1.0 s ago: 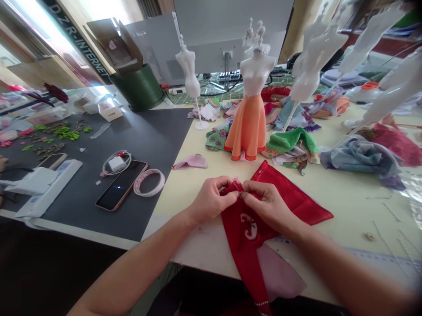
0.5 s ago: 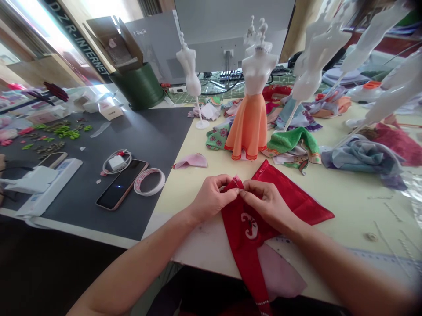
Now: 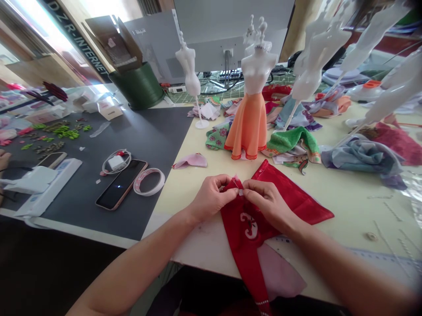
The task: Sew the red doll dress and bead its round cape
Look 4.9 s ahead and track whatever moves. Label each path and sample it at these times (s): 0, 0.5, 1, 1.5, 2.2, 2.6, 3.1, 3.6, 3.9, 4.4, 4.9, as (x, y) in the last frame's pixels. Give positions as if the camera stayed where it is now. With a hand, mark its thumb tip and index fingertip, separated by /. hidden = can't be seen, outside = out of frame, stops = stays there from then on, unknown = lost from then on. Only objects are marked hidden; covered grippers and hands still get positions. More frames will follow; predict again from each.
small white tape backing piece: (241, 192) (241, 193) (243, 189) (242, 186) (244, 189) (244, 191) hidden hidden hidden (233, 186) (209, 236)
left hand: (239, 190)/(238, 192) (239, 191)/(237, 194) (232, 179)/(228, 169) (239, 189)/(239, 193) (241, 192)/(240, 184) (243, 196)/(243, 199) (239, 192)/(241, 195) (236, 193)/(236, 198) (235, 192)/(236, 198) (230, 185)/(229, 192) (207, 233)/(203, 243)
right hand: (245, 192)/(247, 202) (247, 193)/(248, 201) (245, 186)/(247, 194) (245, 186)/(247, 190) (248, 189)/(249, 193) (247, 192)/(250, 198) (244, 192)/(243, 194) (244, 193)/(242, 197) (244, 194)/(240, 196) (247, 186)/(249, 190) (249, 188)/(249, 190)

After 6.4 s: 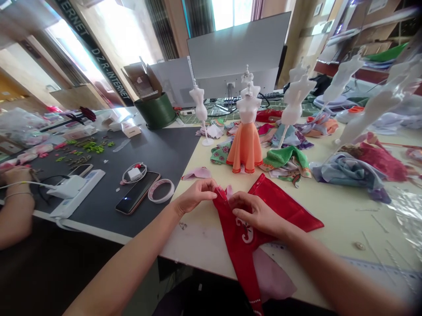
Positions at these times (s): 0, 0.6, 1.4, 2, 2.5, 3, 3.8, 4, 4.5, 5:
red doll dress with pink lining: (257, 233) (254, 233) (255, 228) (255, 229) (255, 228) (255, 228) (255, 225) stops
left hand: (218, 197)/(216, 193) (214, 191)/(216, 190) (220, 188)/(224, 183) (220, 192)/(228, 186) (219, 193)/(228, 186) (219, 192)/(222, 192) stops
right hand: (235, 212)/(228, 206) (236, 213)/(231, 210) (236, 211)/(228, 208) (237, 210)/(233, 209) (241, 202)/(240, 208) (237, 200)/(237, 205) (239, 195)/(239, 201) (234, 197)/(237, 200) (234, 195)/(234, 200) (231, 195)/(231, 196)

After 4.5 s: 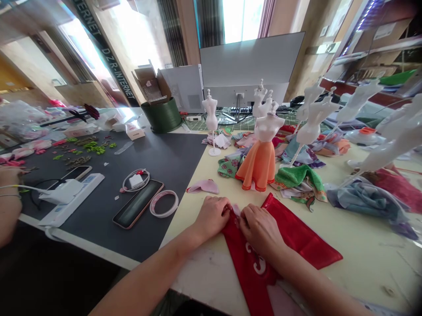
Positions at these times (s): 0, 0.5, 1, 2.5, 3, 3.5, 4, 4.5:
right hand: (244, 215)/(245, 221) (242, 215)/(241, 216) (241, 216)/(237, 205) (240, 212)/(238, 206) (242, 212)/(238, 206) (241, 213)/(239, 206) (244, 219)/(241, 217) (243, 220)/(239, 213)

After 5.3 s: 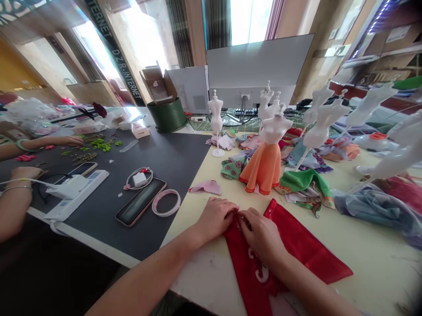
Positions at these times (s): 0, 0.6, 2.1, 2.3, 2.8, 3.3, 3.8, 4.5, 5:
left hand: (231, 213)/(239, 213) (230, 212)/(238, 206) (230, 209)/(237, 202) (230, 209)/(237, 202) (231, 207)/(237, 204) (231, 206)/(232, 206) (240, 247)/(240, 239) stops
right hand: (242, 217)/(237, 218) (242, 219)/(235, 217) (247, 225)/(243, 225) (247, 228)/(247, 232) (251, 231)/(252, 239) (251, 231)/(253, 238) (251, 231)/(253, 238) (248, 231)/(250, 238) (246, 232)/(247, 240)

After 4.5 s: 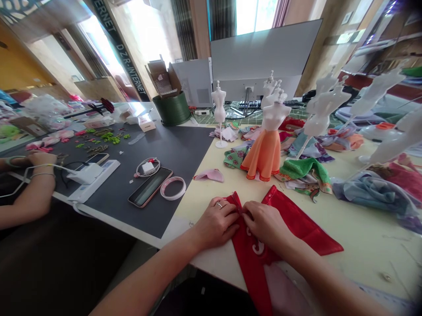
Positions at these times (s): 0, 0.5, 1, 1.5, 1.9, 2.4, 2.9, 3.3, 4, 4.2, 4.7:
red doll dress with pink lining: (266, 241) (265, 241) (266, 242) (265, 241) (266, 242) (268, 241) (258, 225) (257, 221) stops
left hand: (239, 224)/(241, 218) (238, 223)/(241, 216) (238, 225)/(245, 208) (238, 224)/(243, 212) (237, 224)/(243, 211) (236, 219)/(239, 207) (234, 195)/(234, 198) (237, 269)/(228, 255) (214, 247)/(214, 247) (212, 245)/(209, 235) (224, 255)/(220, 240)
right hand: (247, 212)/(249, 218) (246, 213)/(246, 219) (245, 213)/(247, 219) (247, 222)/(244, 223) (249, 223)/(248, 228) (250, 211)/(251, 217) (255, 203)/(257, 210) (258, 196)/(258, 198) (248, 218)/(244, 219) (237, 245)/(232, 235) (242, 231)/(241, 238)

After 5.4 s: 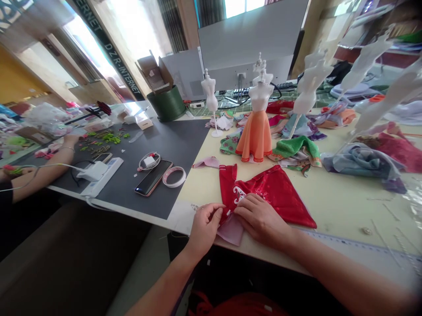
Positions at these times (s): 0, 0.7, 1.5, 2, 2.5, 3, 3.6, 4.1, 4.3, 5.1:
red doll dress with pink lining: (253, 191) (253, 191) (254, 193) (253, 198) (253, 199) (254, 200) (253, 200) (255, 202) stops
left hand: (222, 208)/(226, 209) (233, 244)/(224, 212) (224, 236)/(233, 233) (227, 226)/(232, 226) (224, 220)/(229, 217) (223, 221)/(229, 217) (224, 222)/(229, 218) (232, 244)/(241, 241) (233, 247)/(242, 243) (253, 262)/(253, 250)
right hand: (239, 214)/(235, 216) (236, 208)/(234, 213) (245, 214)/(240, 217) (256, 229)/(252, 224) (247, 233)/(241, 220) (244, 243)/(236, 244) (244, 239)/(241, 243) (263, 249)/(254, 253) (266, 250)/(254, 250) (255, 245)/(260, 260)

